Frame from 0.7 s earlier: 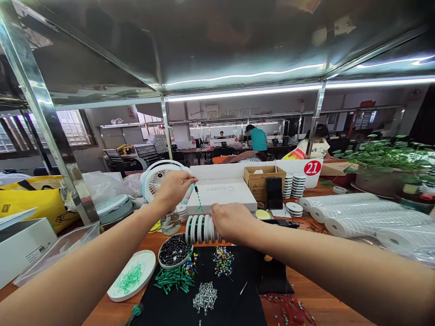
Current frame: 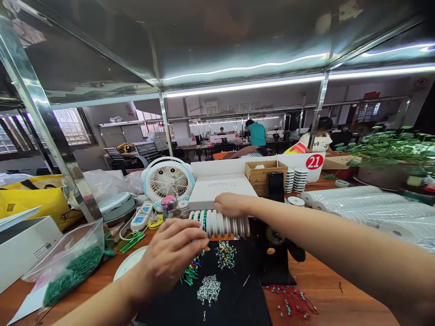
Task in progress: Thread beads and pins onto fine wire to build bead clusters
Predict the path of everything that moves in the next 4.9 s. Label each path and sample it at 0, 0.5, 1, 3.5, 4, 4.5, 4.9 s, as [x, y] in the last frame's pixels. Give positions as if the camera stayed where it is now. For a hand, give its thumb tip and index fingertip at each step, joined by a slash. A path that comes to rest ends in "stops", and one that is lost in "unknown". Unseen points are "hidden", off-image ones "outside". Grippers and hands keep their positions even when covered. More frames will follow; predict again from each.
fine line with green beads: [205, 220] [204, 223] [201, 226] hidden hidden hidden [204, 231]
left hand: [196, 247]/[212, 243] [201, 213]/[206, 214] [203, 206]/[204, 211] unknown
right hand: [218, 207]/[218, 211] [216, 198]/[220, 199] [205, 231]/[204, 232] unknown

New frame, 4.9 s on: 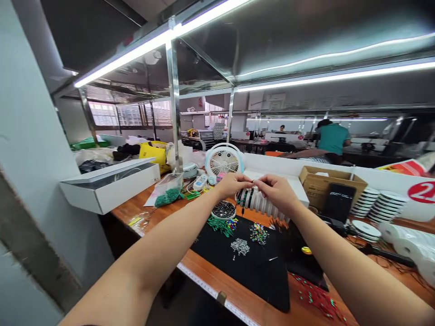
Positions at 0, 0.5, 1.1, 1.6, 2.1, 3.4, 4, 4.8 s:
fine line with green beads: [250, 197] [244, 195] [240, 193] [241, 194] hidden hidden hidden [250, 197]
right hand: [255, 181]/[256, 187] [250, 199]/[247, 201] [245, 194]/[244, 198] [249, 196]/[244, 199] [243, 197]/[242, 199] [236, 197]/[237, 197] [233, 200]/[231, 202] [260, 244]/[260, 247]

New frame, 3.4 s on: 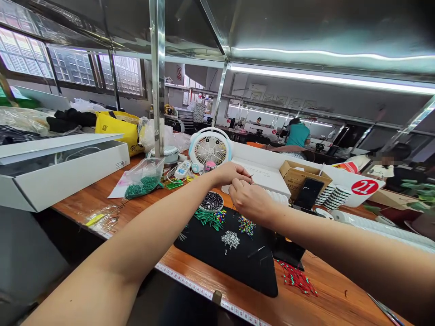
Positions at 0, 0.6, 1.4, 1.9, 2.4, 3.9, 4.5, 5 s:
left hand: [251, 182]/[251, 181] [252, 182]/[252, 181] [254, 184]/[255, 183] [251, 188]/[256, 186] [252, 186]/[256, 184] [246, 200]/[259, 173] stops
right hand: [237, 194]/[235, 192] [238, 198]/[232, 200] [249, 237]/[249, 239] [227, 218]/[224, 217] [228, 214]/[230, 212] [254, 190]/[253, 192] [253, 188]/[251, 188] [248, 184]/[252, 185]

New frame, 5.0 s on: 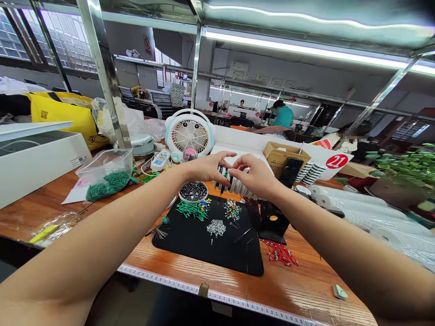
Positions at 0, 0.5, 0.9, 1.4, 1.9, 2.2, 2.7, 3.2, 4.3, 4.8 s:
left hand: [229, 186]/[238, 156] [233, 183]/[240, 154] [208, 192]/[218, 188] [209, 182]/[222, 181] [204, 198]/[218, 201] [214, 185]/[221, 188] [222, 178]/[222, 178] [222, 179]/[222, 180] [223, 174]/[224, 173] [224, 173]/[227, 174]
right hand: [230, 172]/[234, 172] [232, 172]/[235, 173] [242, 173]/[240, 173] [240, 171]/[239, 171] [242, 162]/[242, 162] [237, 155]/[239, 155] [228, 197]/[225, 199] [211, 204]/[210, 207] [226, 164]/[224, 166] [226, 166]/[225, 167]

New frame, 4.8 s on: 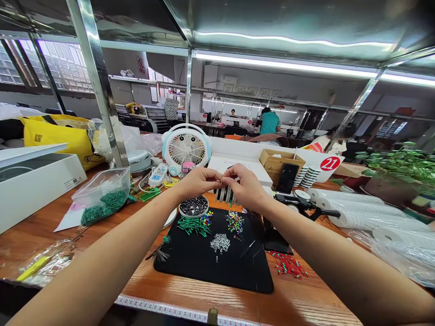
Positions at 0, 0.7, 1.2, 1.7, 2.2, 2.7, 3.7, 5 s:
left hand: [225, 186]/[228, 186] [224, 186]/[227, 187] [221, 201]/[227, 167] [221, 199]/[226, 164] [221, 199]/[226, 164] [221, 200]/[227, 165] [228, 182]/[233, 181] [224, 189]/[232, 188]
right hand: [226, 178]/[225, 180] [226, 179]/[225, 181] [224, 183]/[223, 185] [224, 186]/[219, 187] [221, 185]/[220, 186] [218, 184]/[222, 186] [242, 184]/[240, 184] [232, 169]/[232, 166]

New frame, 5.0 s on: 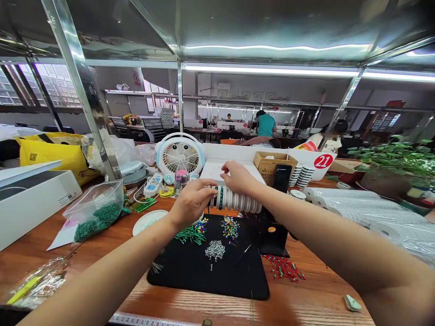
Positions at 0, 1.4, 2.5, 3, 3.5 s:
left hand: [213, 197]/[220, 195] [217, 191]/[222, 189] [216, 200]/[221, 188] [216, 204]/[218, 166] [215, 204]/[220, 167]
right hand: [222, 175]/[222, 172] [208, 228]/[207, 229] [219, 192]/[219, 196] stops

